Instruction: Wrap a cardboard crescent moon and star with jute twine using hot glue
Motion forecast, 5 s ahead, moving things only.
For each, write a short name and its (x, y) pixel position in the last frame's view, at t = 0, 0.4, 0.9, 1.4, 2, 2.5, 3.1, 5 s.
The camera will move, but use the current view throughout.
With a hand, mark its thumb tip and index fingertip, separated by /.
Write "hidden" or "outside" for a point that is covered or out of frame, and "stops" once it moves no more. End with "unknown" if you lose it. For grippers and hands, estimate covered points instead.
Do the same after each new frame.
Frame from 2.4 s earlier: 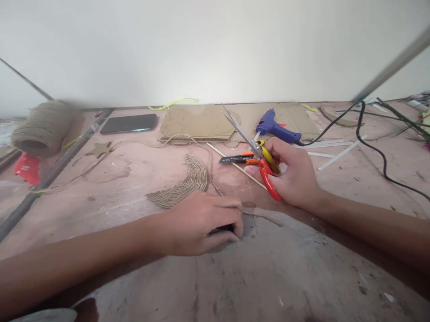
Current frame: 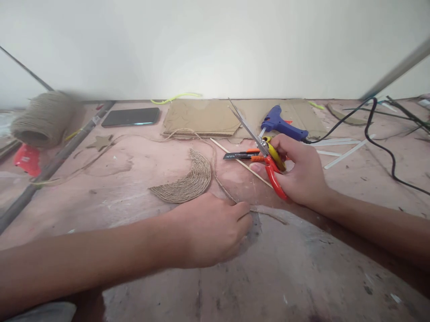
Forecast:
left hand: (235, 234)/(229, 235) (234, 235)/(232, 237) (239, 229)/(234, 234) (240, 231)/(235, 245) (239, 231)/(236, 239) (237, 230)/(233, 244) (241, 231)/(234, 244) (218, 248)/(206, 232)

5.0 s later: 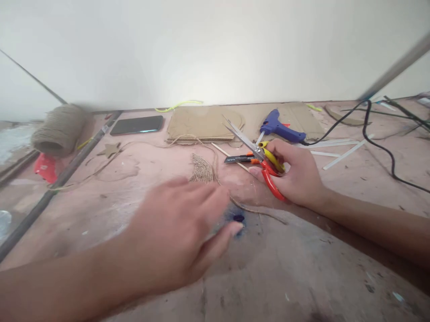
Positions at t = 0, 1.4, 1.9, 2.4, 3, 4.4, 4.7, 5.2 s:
scissors with red and yellow handles: (262, 158) (261, 161) (259, 161) (244, 181) (244, 190) stops
right hand: (245, 169)/(273, 168) (248, 170)/(273, 167) (249, 170)/(272, 166) (250, 184)/(255, 185) (249, 227)/(228, 209) (241, 235)/(219, 236) (242, 236)/(220, 239) (245, 233)/(223, 236)

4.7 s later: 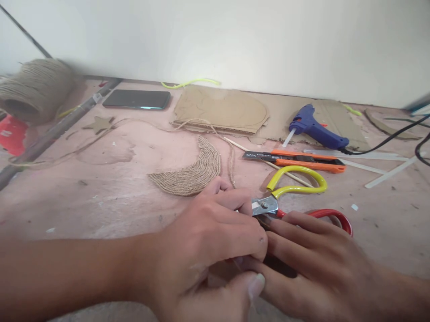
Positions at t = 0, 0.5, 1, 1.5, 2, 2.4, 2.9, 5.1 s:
scissors with red and yellow handles: (275, 205) (274, 206) (274, 205) (276, 207) (277, 208) (277, 208) (278, 209) (306, 164)
twine-wrapped crescent moon: (198, 175) (198, 175) (198, 175) (198, 175) (198, 175) (198, 175) (198, 175) (254, 258)
left hand: (245, 274)/(234, 276) (247, 274)/(244, 280) (257, 280)/(228, 272) (242, 275)/(232, 276) (245, 285)/(228, 278) (260, 297)/(228, 281) (264, 261)/(239, 265) outside/(274, 298)
right hand: (267, 268)/(232, 263) (274, 266)/(237, 260) (272, 267)/(241, 265) (265, 264)/(241, 267) (265, 265)/(245, 270) (268, 270)/(240, 268) (276, 276)/(252, 267) unknown

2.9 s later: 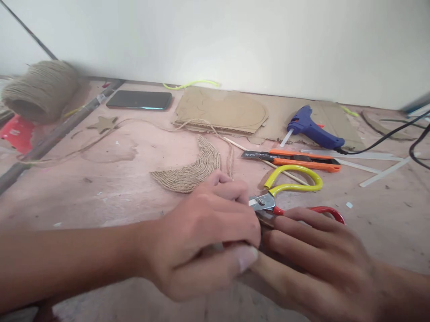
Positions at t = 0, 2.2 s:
scissors with red and yellow handles: (271, 202) (299, 161)
twine-wrapped crescent moon: (198, 173) (249, 247)
left hand: (259, 251)/(235, 255) outside/(267, 285)

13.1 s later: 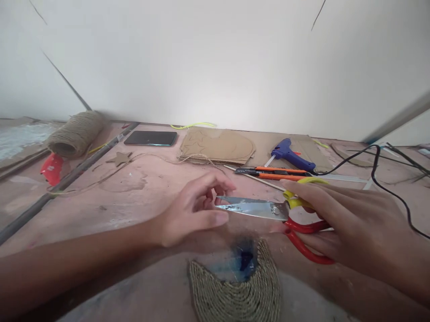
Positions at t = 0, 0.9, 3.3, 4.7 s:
scissors with red and yellow handles: (286, 212) (282, 203) (326, 202) (311, 201)
twine-wrapped crescent moon: (241, 299) (241, 299) (198, 270) (187, 235)
left hand: (236, 225)/(237, 202) (231, 200)/(209, 208) (205, 255)/(202, 218) (196, 246)/(192, 213)

